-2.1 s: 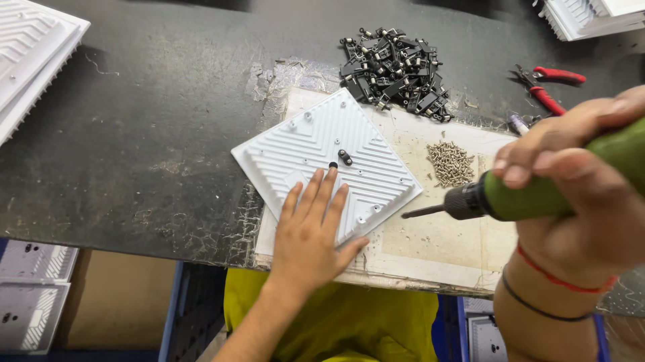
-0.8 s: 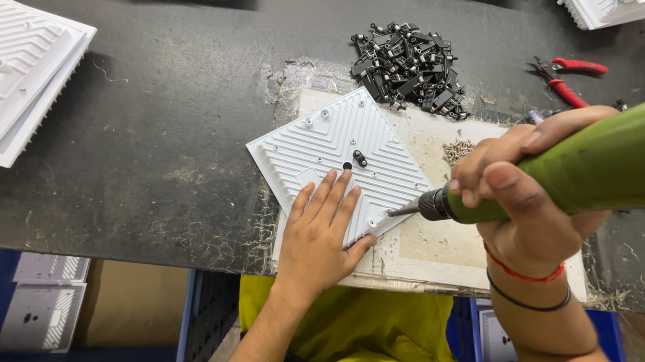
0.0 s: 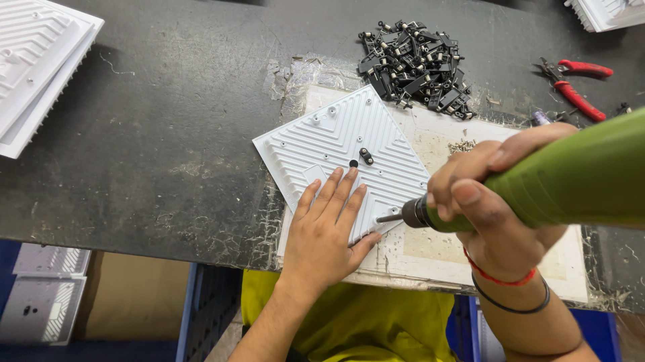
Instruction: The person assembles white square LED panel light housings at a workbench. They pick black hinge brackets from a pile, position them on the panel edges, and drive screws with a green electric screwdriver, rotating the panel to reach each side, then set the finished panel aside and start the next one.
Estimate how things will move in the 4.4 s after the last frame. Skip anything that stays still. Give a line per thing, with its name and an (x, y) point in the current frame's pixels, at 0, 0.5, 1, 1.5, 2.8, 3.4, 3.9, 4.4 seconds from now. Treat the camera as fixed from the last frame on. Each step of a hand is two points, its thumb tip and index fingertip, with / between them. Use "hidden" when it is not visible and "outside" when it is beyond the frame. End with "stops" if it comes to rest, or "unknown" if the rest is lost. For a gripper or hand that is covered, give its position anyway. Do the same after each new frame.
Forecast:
green electric screwdriver: (534, 187) (618, 150) (610, 138) stops
black hinge bracket with spring: hidden hidden hidden (470, 95) (380, 247) (384, 259) stops
left hand: (375, 237)/(360, 187) (365, 226)/(354, 178) (358, 228)/(348, 179) (354, 223)/(341, 187) (371, 250)/(369, 240) (376, 262)/(371, 262) (365, 244)/(377, 252) (383, 266)/(365, 260)
right hand: (467, 182)/(506, 159) outside/(570, 108) (438, 87)/(433, 75) (475, 104)/(480, 85) (395, 247)/(395, 236) (398, 258)/(395, 255) (396, 264)/(389, 271) (386, 272)/(392, 271)

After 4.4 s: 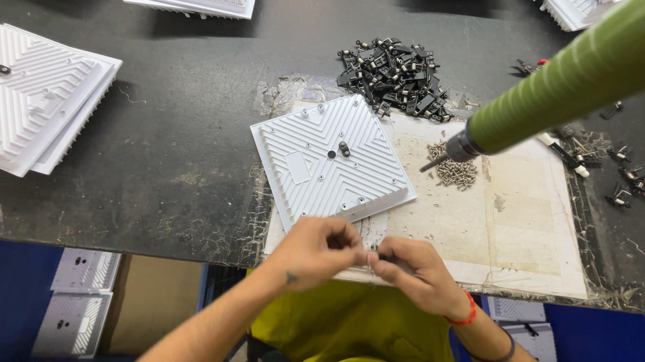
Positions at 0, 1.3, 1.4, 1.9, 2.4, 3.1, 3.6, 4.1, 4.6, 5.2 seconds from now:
green electric screwdriver: (544, 99) (544, 99) (544, 99) (544, 99) (544, 99) (544, 99) (544, 99) (544, 99) (521, 179) (519, 192)
black hinge bracket with spring: (375, 253) (359, 218) (357, 215) (358, 217) (360, 217) (364, 217) (364, 212) (363, 212) (359, 211) (355, 209)
left hand: (370, 261)/(355, 258) (351, 198)/(352, 192) (349, 201)/(346, 195) (356, 208)/(344, 208) (361, 219)/(349, 218) (369, 220)/(355, 220) stops
right hand: (376, 269)/(384, 270) (339, 244)/(348, 215) (337, 242)/(346, 221) (450, 175)/(440, 167) (442, 180)/(438, 169) (440, 183)/(442, 175) (384, 212)/(381, 202) (429, 225)/(430, 213) (494, 173)/(504, 166) (516, 178)/(510, 190)

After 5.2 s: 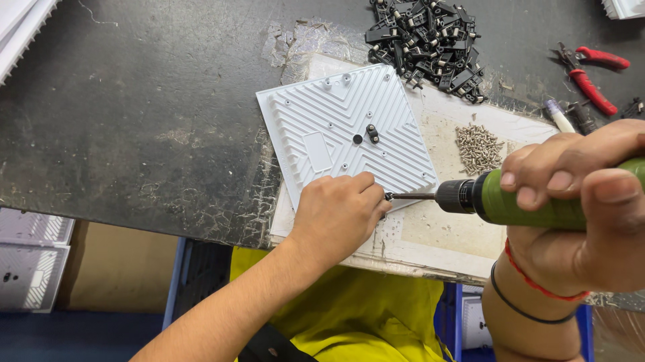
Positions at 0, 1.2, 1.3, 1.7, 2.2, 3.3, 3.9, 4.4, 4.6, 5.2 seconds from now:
green electric screwdriver: (544, 197) (521, 179) (537, 167) outside outside stops
left hand: (387, 206)/(370, 207) (386, 220)/(369, 217) (382, 218)/(366, 192) (379, 213)/(353, 163) (378, 212)/(352, 164) (386, 197)/(356, 156) (388, 197)/(358, 155) (381, 206)/(360, 157) (381, 202)/(362, 157) (387, 205)/(364, 159)
right hand: (579, 196)/(563, 206) (561, 212)/(586, 173) (550, 190)/(570, 165) outside/(600, 135) (452, 160)/(441, 151) (428, 137)/(427, 132) (461, 171)/(454, 166) (390, 214)/(389, 202) (383, 204)/(378, 192) (386, 206)/(375, 196)

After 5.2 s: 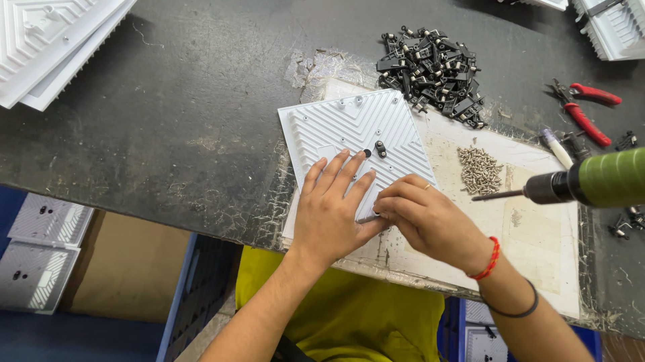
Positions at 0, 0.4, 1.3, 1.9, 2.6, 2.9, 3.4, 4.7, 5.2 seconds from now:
white square LED panel housing: (359, 157) (358, 158) (358, 156) (359, 156) (358, 156) (357, 159) (360, 170) stops
green electric screwdriver: (595, 182) (595, 182) (541, 198) (534, 211) (533, 240) (532, 204) (622, 180) (586, 197) (551, 196)
left hand: (390, 219)/(370, 174) (392, 220)/(369, 176) (394, 221)/(370, 174) (396, 223)/(371, 176) (395, 228)/(373, 178) (394, 227)/(371, 178) (393, 238)/(379, 218) (401, 231)/(372, 177) (394, 233)/(373, 184)
right hand: (390, 219)/(380, 208) (387, 219)/(381, 213) (562, 196)/(557, 179) (560, 201)/(552, 182) (489, 223)/(494, 232) (468, 193)/(517, 166) outside (580, 185)/(581, 168) (548, 185)/(565, 166)

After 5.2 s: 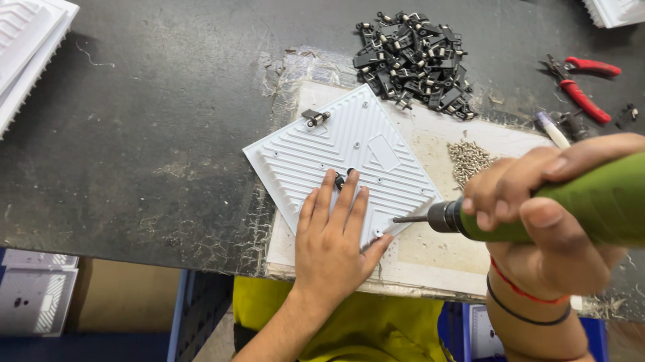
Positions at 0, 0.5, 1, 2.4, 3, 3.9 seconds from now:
green electric screwdriver: (549, 209) (553, 201) (567, 232) outside stops
black hinge bracket with spring: hidden hidden hidden hidden (405, 96) (466, 232)
left hand: (387, 239)/(361, 190) (384, 240)/(362, 189) (374, 238)/(360, 185) (367, 232)/(366, 202) (367, 230)/(363, 195) (375, 249)/(369, 227)
right hand: (545, 200)/(564, 175) (507, 190)/(544, 165) (511, 200)/(540, 185) (579, 70)/(516, 63) (408, 97)/(411, 84) (486, 237)/(481, 223)

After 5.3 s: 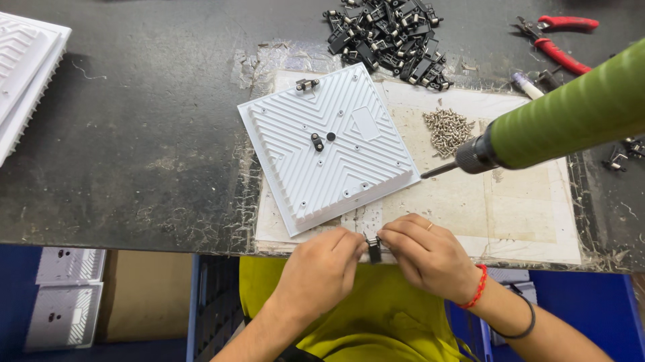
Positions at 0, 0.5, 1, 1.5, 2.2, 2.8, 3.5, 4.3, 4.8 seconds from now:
black hinge bracket with spring: (373, 247) (367, 229) (362, 224) (370, 252) (363, 198) (363, 199) (362, 200) (367, 205) (368, 204)
left hand: (366, 250)/(362, 244) (357, 238)/(355, 228) (349, 221)/(352, 234) (364, 257)/(365, 255) (351, 192)/(344, 170) (376, 172)/(373, 172) (358, 199)/(347, 202) (368, 205)/(354, 208) (367, 204)/(355, 206)
right hand: (399, 246)/(385, 232) (385, 233)/(380, 222) (381, 230)/(375, 216) (381, 254)/(380, 260) (352, 212)/(374, 215) (351, 226)/(357, 206) (451, 157)/(452, 152) (437, 159)/(441, 154) (426, 165)/(426, 159)

